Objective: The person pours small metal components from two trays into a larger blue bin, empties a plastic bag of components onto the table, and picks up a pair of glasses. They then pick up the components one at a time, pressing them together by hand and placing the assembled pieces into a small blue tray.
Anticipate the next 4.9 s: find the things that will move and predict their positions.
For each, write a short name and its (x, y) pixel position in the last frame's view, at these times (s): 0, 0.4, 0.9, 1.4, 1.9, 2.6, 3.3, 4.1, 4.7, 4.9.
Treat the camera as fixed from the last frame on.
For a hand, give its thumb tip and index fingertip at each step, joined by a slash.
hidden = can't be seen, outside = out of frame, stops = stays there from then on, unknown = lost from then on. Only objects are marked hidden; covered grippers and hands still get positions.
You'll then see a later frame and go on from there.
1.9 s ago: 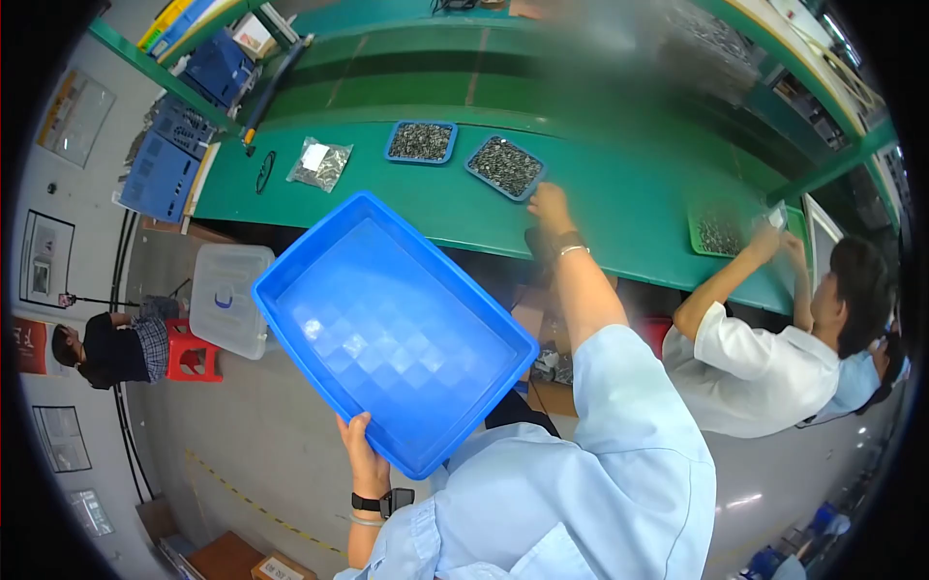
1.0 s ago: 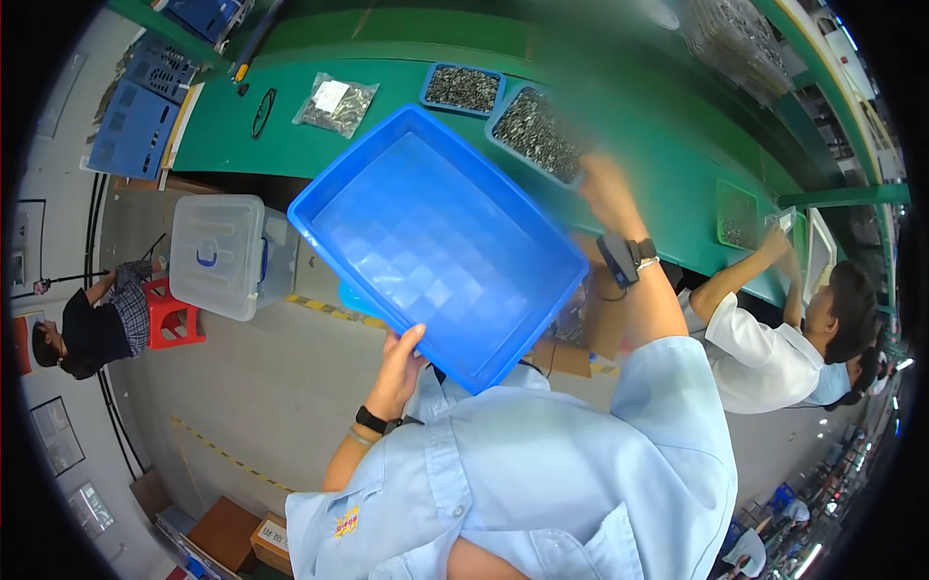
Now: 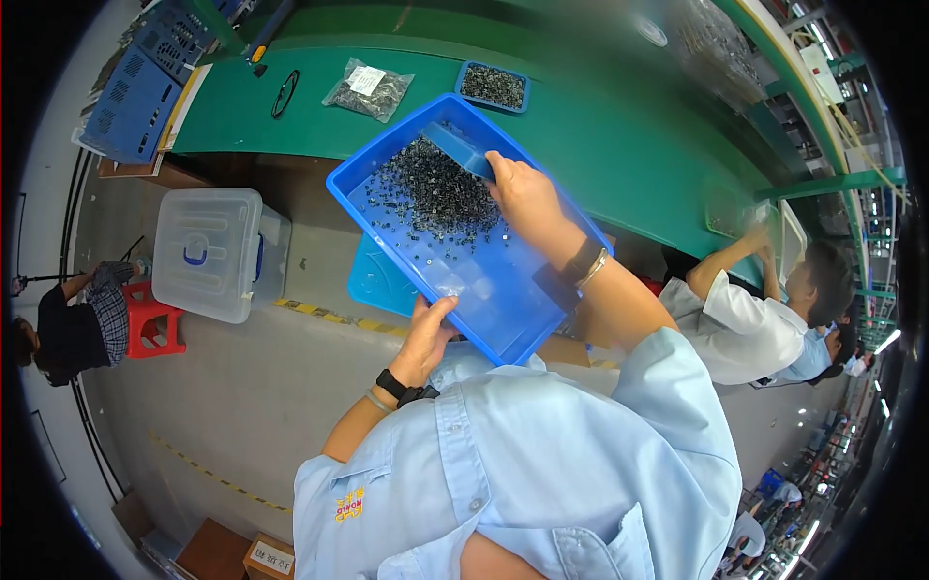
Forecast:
small blue tray: (459, 151) (488, 146) (610, 153) (597, 137) stops
small blue tray: (492, 87) (492, 87) (492, 87) (492, 87) (486, 91) (509, 102) (488, 137) (583, 136) (564, 236) (564, 236)
left hand: (453, 298)/(448, 283) (449, 297)/(447, 282) (446, 303)/(440, 285) (450, 306)/(440, 288) (452, 307)/(444, 293) (456, 300)/(446, 284) (459, 291)/(453, 276) (448, 296)/(449, 283) (444, 300)/(441, 284) (445, 316)/(443, 295)
right hand: (491, 186)/(491, 159) (515, 184)/(532, 161) (605, 173)/(604, 174) (541, 125)/(534, 125) (509, 105)/(509, 109) (548, 109)/(542, 104) (490, 147)/(486, 122) (608, 153)/(603, 156) (580, 223)/(580, 214) (586, 231)/(587, 218)

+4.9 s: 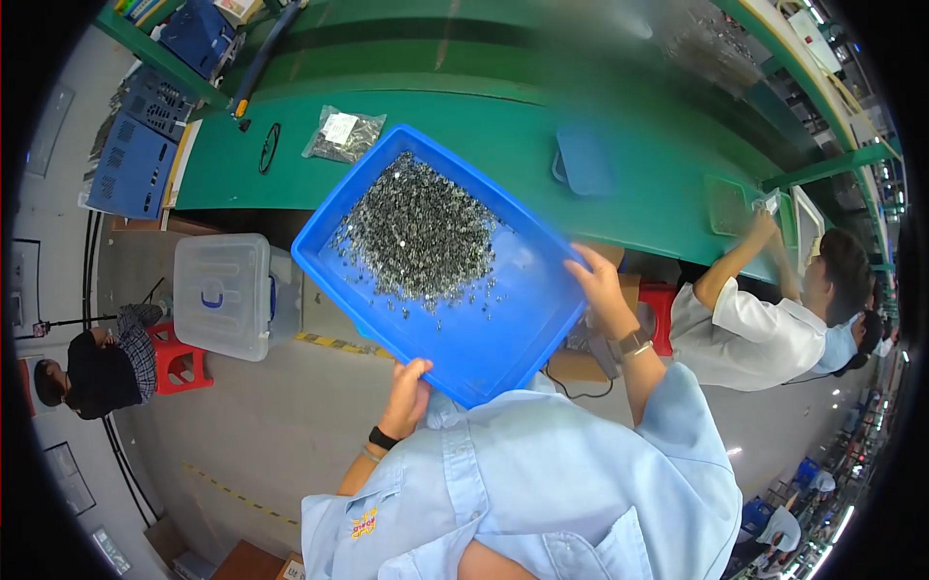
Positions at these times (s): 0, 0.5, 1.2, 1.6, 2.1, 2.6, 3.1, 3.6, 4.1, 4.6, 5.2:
large blue plastic bin: (440, 267) (452, 292) (473, 400) (475, 284) hidden hidden hidden hidden hidden hidden hidden
small blue tray: (586, 158) (586, 158) (586, 158) (586, 158) (586, 158) (586, 158) (586, 158) (586, 158) (586, 158) (586, 158) (497, 146)
light blue plastic stool: (380, 337) (380, 337) (380, 337) (380, 337) (380, 337) (380, 337) (383, 337) (387, 324) (393, 303) (407, 260) (407, 260)
left hand: (427, 362)/(426, 341) (389, 410)/(402, 361) (464, 377)/(469, 326) (482, 357)/(486, 306) (374, 302)/(376, 278) (357, 300)/(359, 267) (387, 349)/(394, 333) (374, 294)/(384, 288) (394, 281)/(403, 275) (342, 187)/(348, 167) (358, 182)/(360, 160)
right hand: (566, 263)/(569, 249) (627, 233)/(622, 207) (648, 431)/(684, 419) (579, 315)/(603, 307) unknown

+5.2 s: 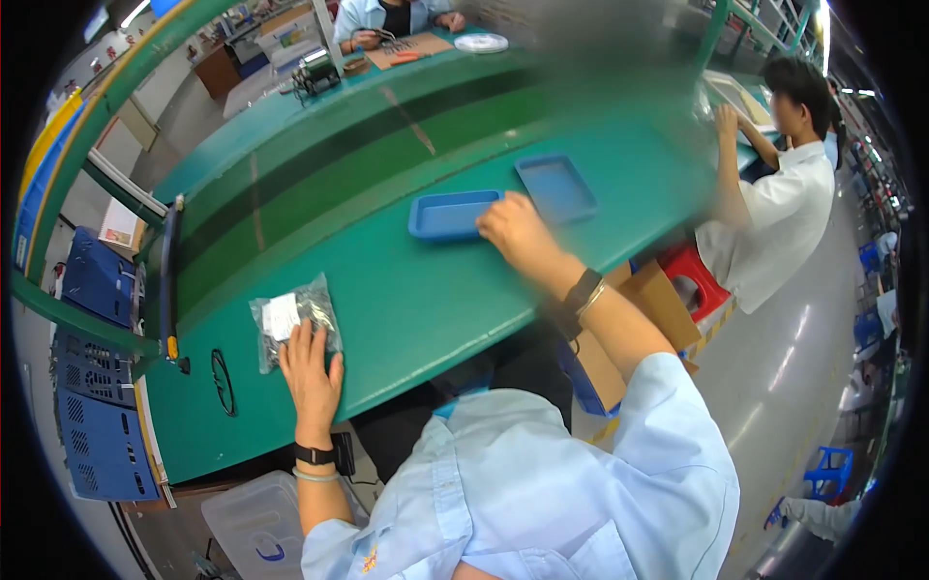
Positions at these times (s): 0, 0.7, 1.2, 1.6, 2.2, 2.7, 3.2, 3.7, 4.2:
small blue tray: (556, 187) (525, 176) (518, 180) stops
clear plastic bag of components: (296, 322) (303, 320) (310, 335) (332, 317) (301, 308) (241, 292) (328, 318) stops
left hand: (333, 358)/(319, 331) (330, 355)/(327, 339) (321, 372)/(314, 359) (281, 345)/(277, 342) (248, 329)/(254, 326) (240, 315)/(238, 316) (321, 344)/(315, 333) (325, 327)/(316, 313) (325, 317)/(316, 313)
right hand: (490, 231)/(489, 225) (527, 204)/(529, 198) (340, 329)/(344, 332) (360, 291)/(359, 290) (338, 287)/(335, 282) (309, 290)/(301, 281) (363, 287)/(357, 274) (336, 317)/(334, 305) (326, 308)/(327, 304)

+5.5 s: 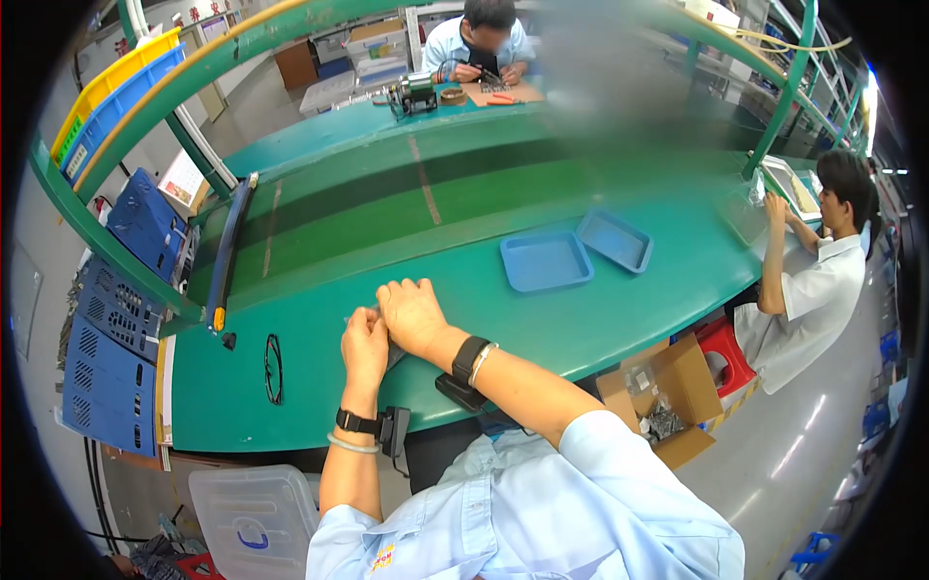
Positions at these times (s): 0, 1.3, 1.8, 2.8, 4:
clear plastic bag of components: (380, 336) (381, 370) (397, 348) (406, 347) (383, 319)
left hand: (380, 320)/(375, 322) (315, 335)/(310, 328) (357, 319)/(350, 313) (401, 350)/(388, 324) (351, 298)/(356, 291)
right hand: (388, 308)/(390, 301) (377, 339)/(381, 325) (407, 334)/(399, 319) (414, 347)/(417, 338) (418, 332)/(412, 329)

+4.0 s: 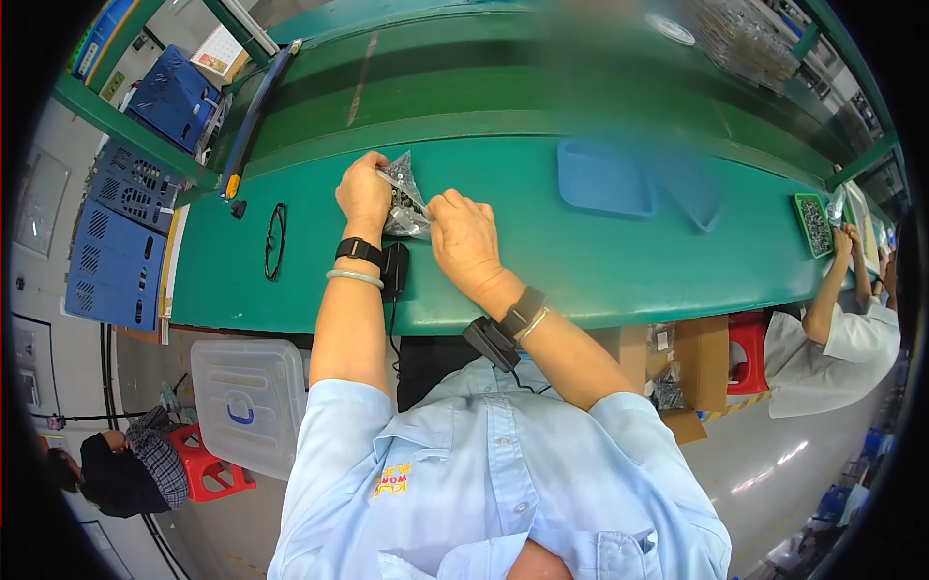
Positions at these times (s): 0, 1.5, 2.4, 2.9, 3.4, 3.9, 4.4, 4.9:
clear plastic bag of components: (404, 200) (394, 207) (385, 185) (400, 169) (423, 172) (420, 179) (449, 177) (461, 181)
pile of small metal components: hidden hidden hidden hidden hidden (440, 193) (459, 193) (481, 199)
left hand: (375, 172)/(382, 164) (356, 176)/(347, 168) (354, 159)/(350, 150) (379, 182)/(370, 163) (415, 186)/(414, 171) (406, 185)/(397, 162) (424, 177)/(415, 153) (449, 166)/(448, 162)
right hand: (439, 222)/(432, 217) (427, 190)/(430, 177) (425, 201)/(405, 192) (423, 206)/(410, 190) (431, 164)/(432, 145) (460, 176)/(455, 160) (449, 199)/(451, 169) (466, 207)/(478, 176)

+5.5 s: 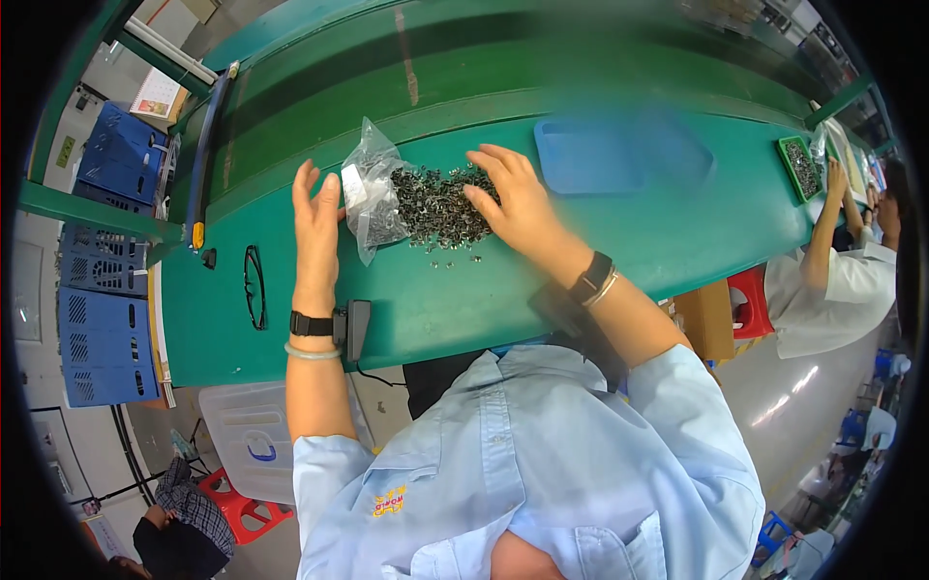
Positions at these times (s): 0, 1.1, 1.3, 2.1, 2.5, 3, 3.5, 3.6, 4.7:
black-framed glasses: (255, 287) (255, 287) (255, 287) (255, 287) (255, 287) (255, 287) (255, 287) (255, 287) (420, 361)
pile of small metal components: (440, 206) (423, 219) stops
left hand: (338, 182)/(329, 172) (345, 207)/(319, 177) (345, 203)/(321, 177) (368, 216)/(348, 174) (218, 259)/(202, 201) unknown
right hand: (466, 196)/(469, 161) (382, 170)/(383, 154) (371, 176)/(376, 164) (462, 194)/(466, 159) (680, 190)/(682, 171) (609, 192)/(606, 181) (599, 195)/(597, 179) (545, 308)/(531, 290) (472, 353)/(440, 349)

